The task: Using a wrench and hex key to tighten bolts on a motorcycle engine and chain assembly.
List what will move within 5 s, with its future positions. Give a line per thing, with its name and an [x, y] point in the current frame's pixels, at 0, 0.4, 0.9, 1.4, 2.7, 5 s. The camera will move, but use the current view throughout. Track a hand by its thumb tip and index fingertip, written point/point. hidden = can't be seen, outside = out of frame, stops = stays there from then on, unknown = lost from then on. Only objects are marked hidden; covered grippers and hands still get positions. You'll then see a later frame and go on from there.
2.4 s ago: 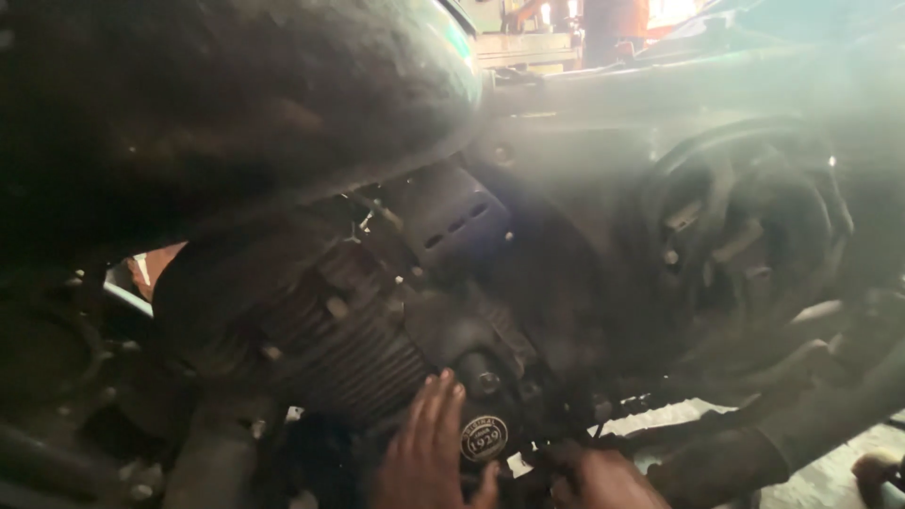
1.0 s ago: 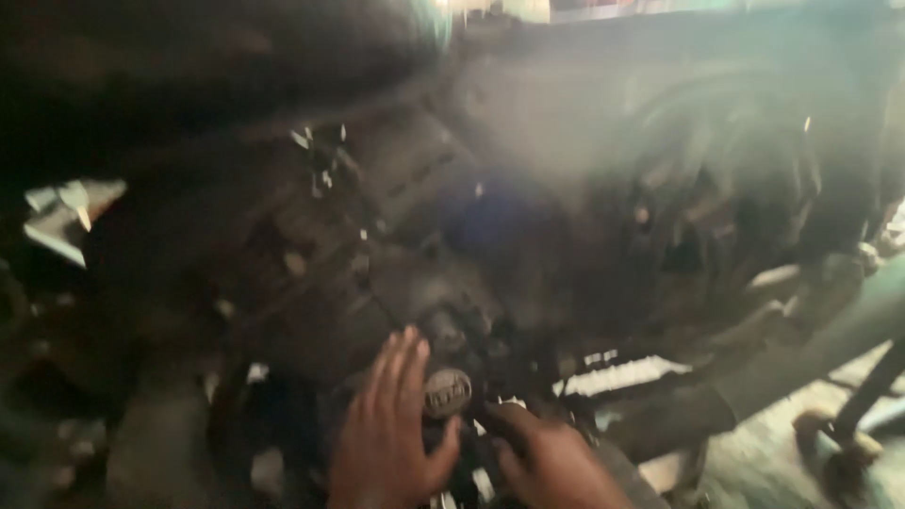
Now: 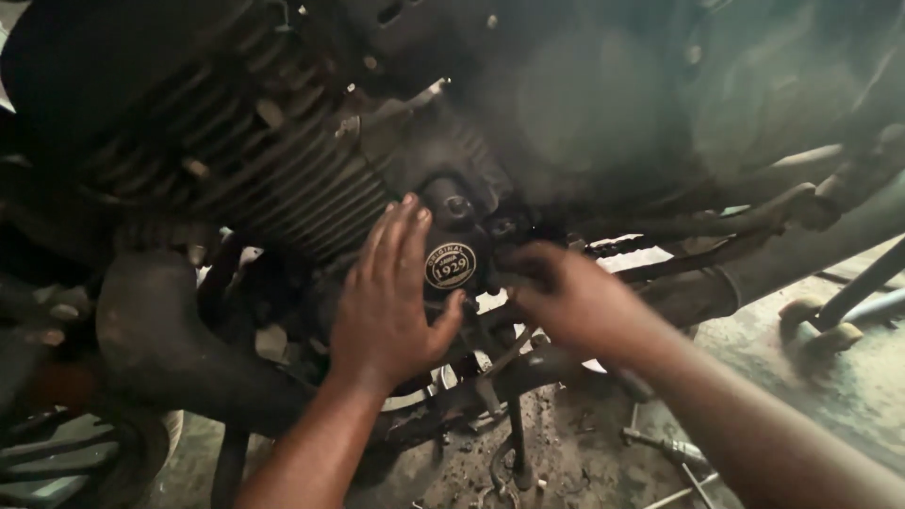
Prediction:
dark metal spanner: [515, 269] [503, 309] [509, 272] [515, 316] [529, 328] hidden
left hand: [454, 291]/[416, 211] [453, 294]/[417, 215] [453, 292]/[419, 214] [459, 308]/[421, 217] [466, 313]/[431, 227] [429, 268]/[425, 236]
right hand: [508, 301]/[512, 271] [506, 330]/[514, 283] [516, 295]/[518, 268] [517, 340]/[518, 287] [540, 350]/[529, 321] unknown

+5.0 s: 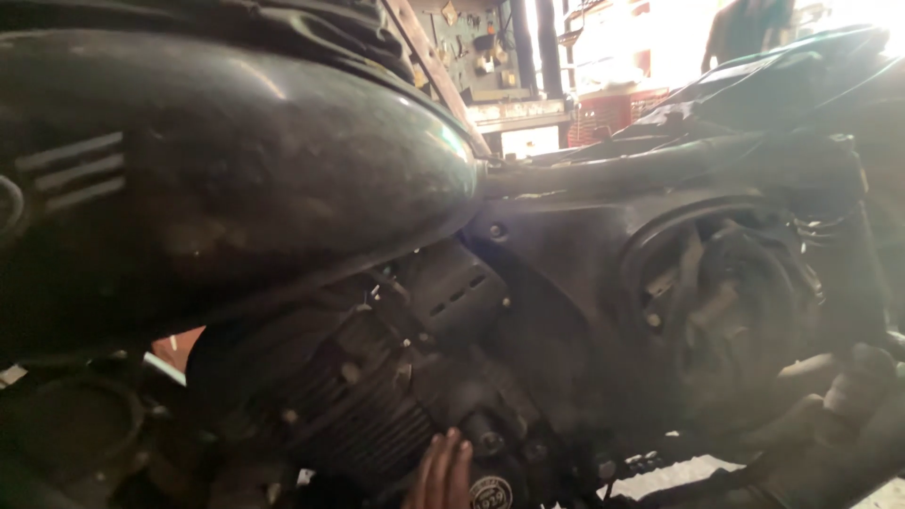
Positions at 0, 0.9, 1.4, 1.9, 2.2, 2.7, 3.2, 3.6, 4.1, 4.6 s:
dark metal spanner: hidden hidden outside outside outside outside outside [582, 492] [551, 474] [549, 454]
left hand: [464, 472]/[459, 445] [501, 502]/[462, 436] [505, 489]/[463, 426] [503, 483]/[466, 428] [504, 482]/[466, 427] [502, 481]/[466, 426] [503, 482]/[466, 426] [500, 486]/[465, 430] [503, 485]/[464, 431] [495, 481]/[461, 429]

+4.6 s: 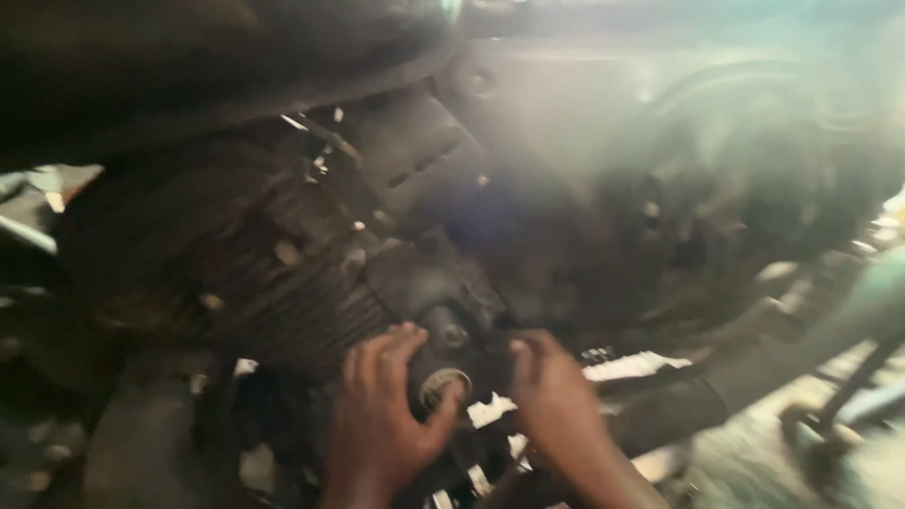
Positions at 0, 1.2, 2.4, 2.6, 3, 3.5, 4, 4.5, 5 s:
dark metal spanner: [509, 356] [495, 397] [499, 362] [494, 371] [499, 394] [494, 367] [519, 404] stops
right hand: [518, 354]/[523, 340] [504, 411]/[498, 389] [506, 376]/[509, 351] [489, 394]/[497, 361] [504, 417]/[504, 394] [492, 385]/[500, 354] [524, 453]/[493, 393] [509, 459]/[483, 400] [503, 465]/[477, 388]

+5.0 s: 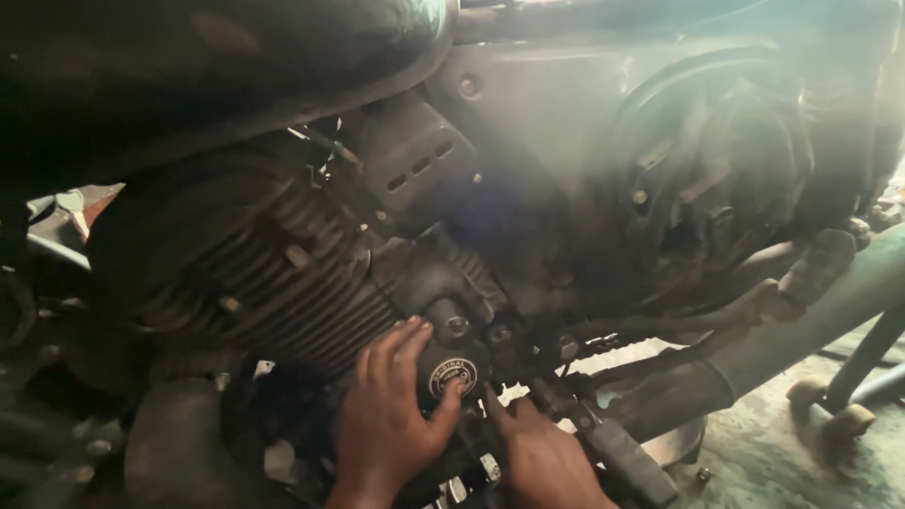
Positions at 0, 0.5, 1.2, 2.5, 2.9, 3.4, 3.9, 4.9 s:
dark metal spanner: [529, 390] [529, 386] [530, 391] [523, 373] [532, 389] [529, 378] [546, 505] hidden
right hand: [518, 454]/[488, 381] [531, 439]/[512, 383] [531, 443]/[513, 397] [530, 379]/[529, 356] [530, 418]/[533, 373] [527, 408]/[532, 352] outside unknown

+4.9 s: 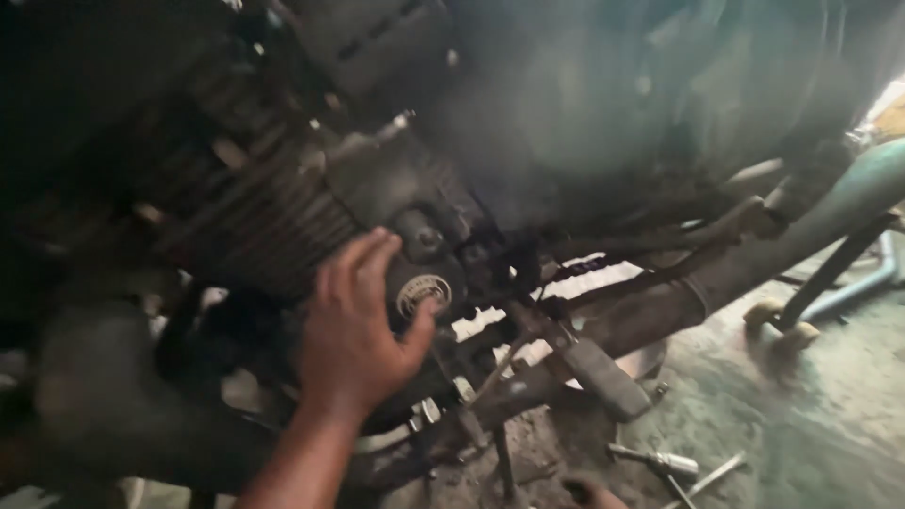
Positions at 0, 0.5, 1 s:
left hand: [423, 298]/[386, 236] [417, 302]/[375, 232] [440, 301]/[427, 235]

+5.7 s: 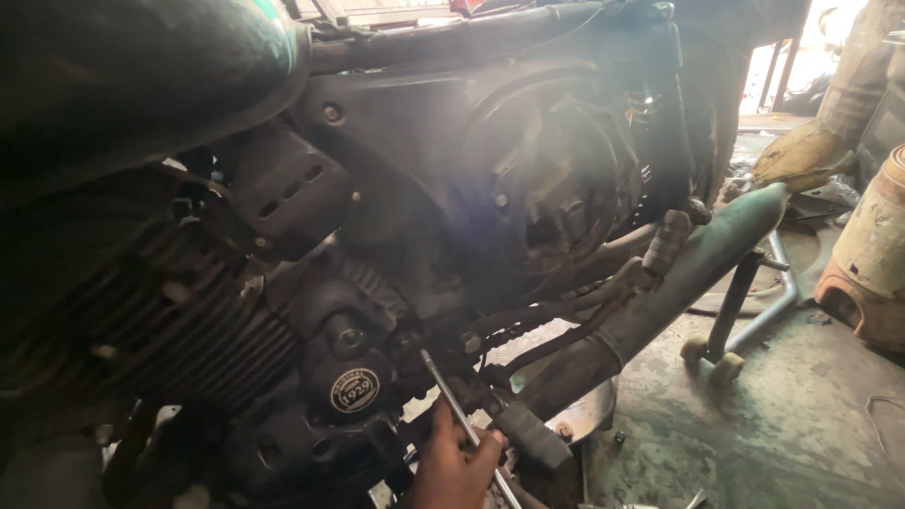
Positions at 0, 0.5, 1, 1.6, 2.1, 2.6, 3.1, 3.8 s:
long T-handle socket wrench: [470, 430] [496, 445] [524, 444] [519, 444] [526, 428] [528, 432] [514, 444] [500, 451]
left hand: [496, 432]/[452, 376] [487, 408]/[442, 372] [458, 363]/[432, 353] [464, 366]/[420, 352] [477, 361]/[459, 347] [483, 373]/[426, 354] [476, 382]/[412, 363] [474, 394]/[443, 366]

